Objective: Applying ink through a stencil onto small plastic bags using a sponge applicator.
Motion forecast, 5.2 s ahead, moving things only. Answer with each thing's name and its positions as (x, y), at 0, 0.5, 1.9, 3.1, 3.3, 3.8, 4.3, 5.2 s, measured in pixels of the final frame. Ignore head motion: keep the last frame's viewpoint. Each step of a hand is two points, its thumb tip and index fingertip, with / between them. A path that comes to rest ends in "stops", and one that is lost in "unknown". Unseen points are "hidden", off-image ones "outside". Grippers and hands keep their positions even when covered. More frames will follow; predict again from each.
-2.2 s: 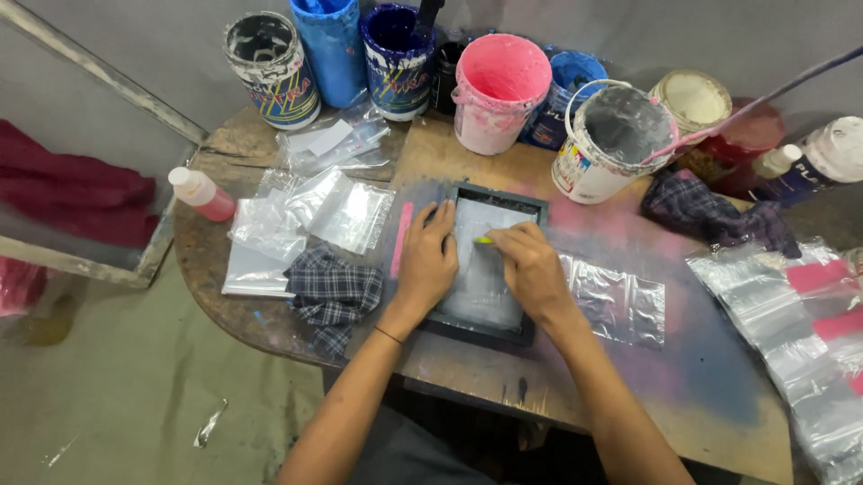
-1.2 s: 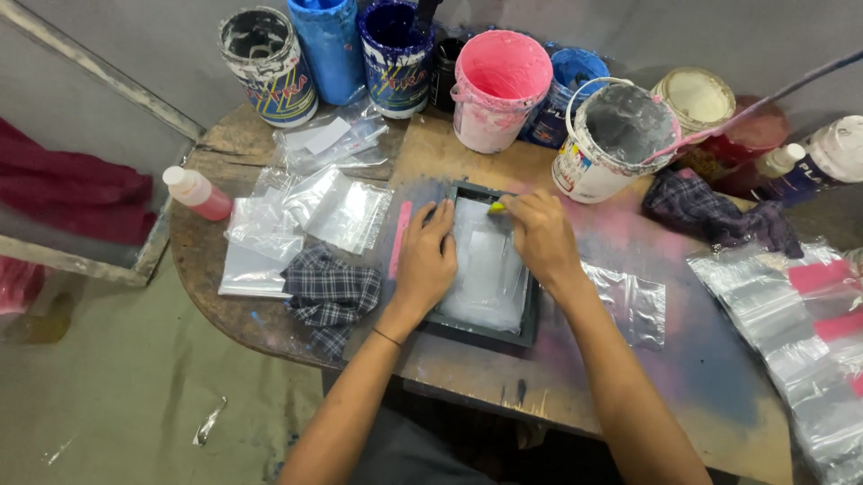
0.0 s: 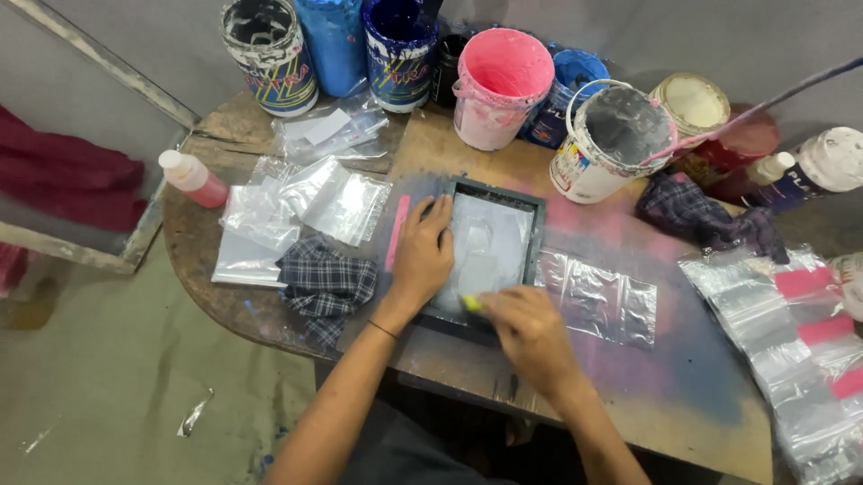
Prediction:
yellow sponge applicator: (471, 303) (484, 217) (480, 269) (480, 244) (478, 305) (487, 209) (478, 290) (485, 281)
right hand: (487, 310)/(479, 306) (500, 222)/(485, 216) (498, 277)/(488, 271) (489, 255)/(480, 247) (489, 321)/(479, 308) (500, 212)/(489, 205) (496, 297)/(481, 288) (496, 291)/(486, 281)

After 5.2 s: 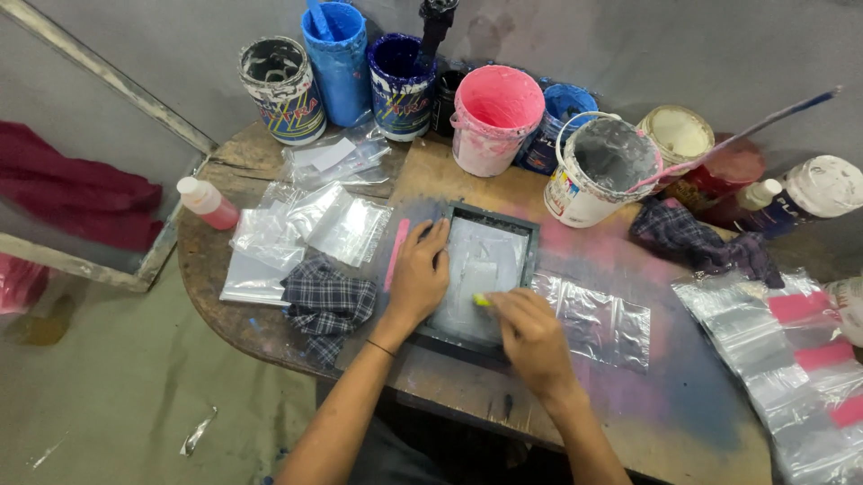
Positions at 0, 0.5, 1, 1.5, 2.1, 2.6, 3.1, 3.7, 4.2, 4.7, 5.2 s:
yellow sponge applicator: (481, 299) (481, 248) (471, 325) (478, 267) (493, 251) (472, 305) (491, 255) (483, 294) (494, 251) (480, 284) (473, 248)
right hand: (492, 309)/(482, 298) (491, 252)/(481, 246) (488, 336)/(477, 321) (500, 287)/(479, 269) (504, 263)/(496, 250) (496, 317)/(473, 303) (500, 261)/(494, 253) (501, 303)/(490, 295) (515, 259)/(499, 251) (501, 297)/(487, 283) (490, 252)/(477, 245)

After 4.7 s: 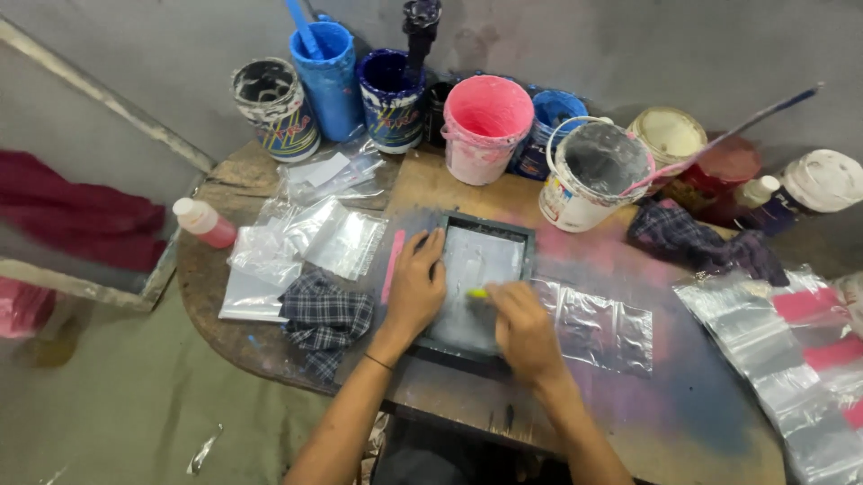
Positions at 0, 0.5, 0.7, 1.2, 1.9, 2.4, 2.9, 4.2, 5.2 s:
yellow sponge applicator: (477, 292) (469, 256) (459, 302) (477, 254) (480, 274) (465, 300) (479, 255) (469, 310) (464, 330)
right hand: (498, 304)/(484, 291) (487, 259)/(473, 253) (481, 309)/(464, 298) (495, 256)/(481, 249) (499, 281)/(486, 273) (488, 306)/(469, 297) (498, 258)/(483, 251) (489, 321)/(473, 310) (478, 347)/(465, 334)

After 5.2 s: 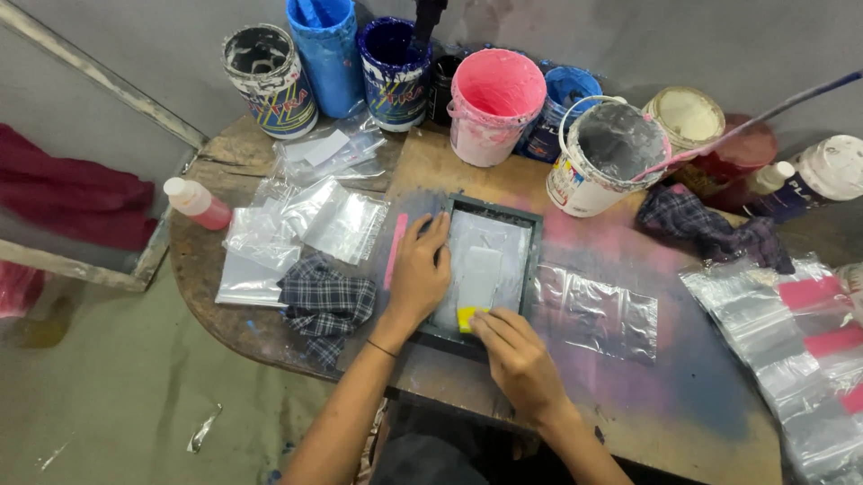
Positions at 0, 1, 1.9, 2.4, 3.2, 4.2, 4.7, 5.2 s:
yellow sponge applicator: (469, 318) (472, 310) (469, 319) (480, 253) (482, 246) (481, 254) (480, 281) (469, 294)
right hand: (483, 335)/(471, 322) (492, 317)/(477, 305) (492, 329)/(481, 316) (500, 260)/(485, 252) (497, 251)/(485, 242) (500, 258)/(487, 252) (500, 287)/(486, 281) (488, 308)/(473, 296)

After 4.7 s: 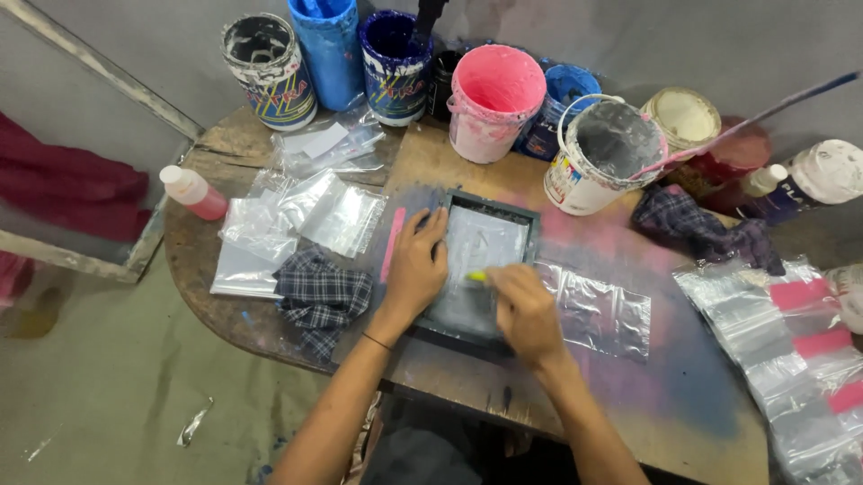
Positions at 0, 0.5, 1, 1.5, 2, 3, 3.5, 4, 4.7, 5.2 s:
yellow sponge applicator: (476, 276) (465, 288) (487, 227) (466, 313) (492, 223) (498, 213) stops
left hand: (440, 244)/(446, 211) (439, 242)/(445, 210) (440, 243)/(446, 211) (440, 244)/(446, 213) (442, 240)/(449, 212) (441, 238)/(451, 220) (455, 244)/(435, 221) (451, 237)/(438, 227) stops
right hand: (497, 283)/(482, 276) (484, 303)/(469, 291) (502, 229)/(491, 221) (485, 320)/(468, 310) (506, 221)/(494, 212) (554, 273)/(551, 260) (551, 277)/(550, 260) (536, 282)/(538, 266) (535, 321)/(536, 276) (537, 321)/(538, 279)

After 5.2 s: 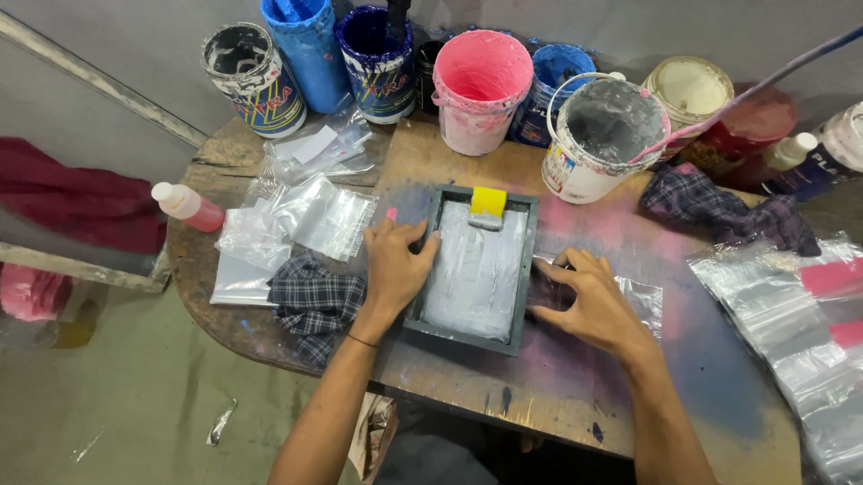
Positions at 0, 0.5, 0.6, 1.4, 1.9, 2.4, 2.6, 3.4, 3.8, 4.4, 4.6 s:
yellow sponge applicator: (487, 206) (487, 206) (487, 206) (487, 206) (487, 206) (495, 206) (532, 205) (581, 221) (564, 218) (543, 218) (542, 217)
dark-framed stencil screen: (473, 269) (474, 268) (474, 268) (474, 267) (474, 268) (483, 270) (524, 269) (571, 282) (551, 279) (531, 277) (529, 276)
left hand: (439, 232)/(428, 225) (440, 231)/(429, 222) (439, 231)/(429, 222) (436, 232)/(427, 221) (438, 233)/(428, 220) (443, 235)/(433, 224) (443, 232)/(446, 221) (449, 263)/(457, 251) stops
right hand: (537, 316)/(537, 272) (536, 317)/(536, 273) (536, 317)/(536, 273) (535, 314)/(537, 275) (547, 270)/(551, 244) (529, 274)/(550, 233) (571, 271)/(584, 234) (619, 290)/(631, 251) (598, 290)/(613, 252) (579, 282)/(594, 250) (578, 282)/(592, 251)

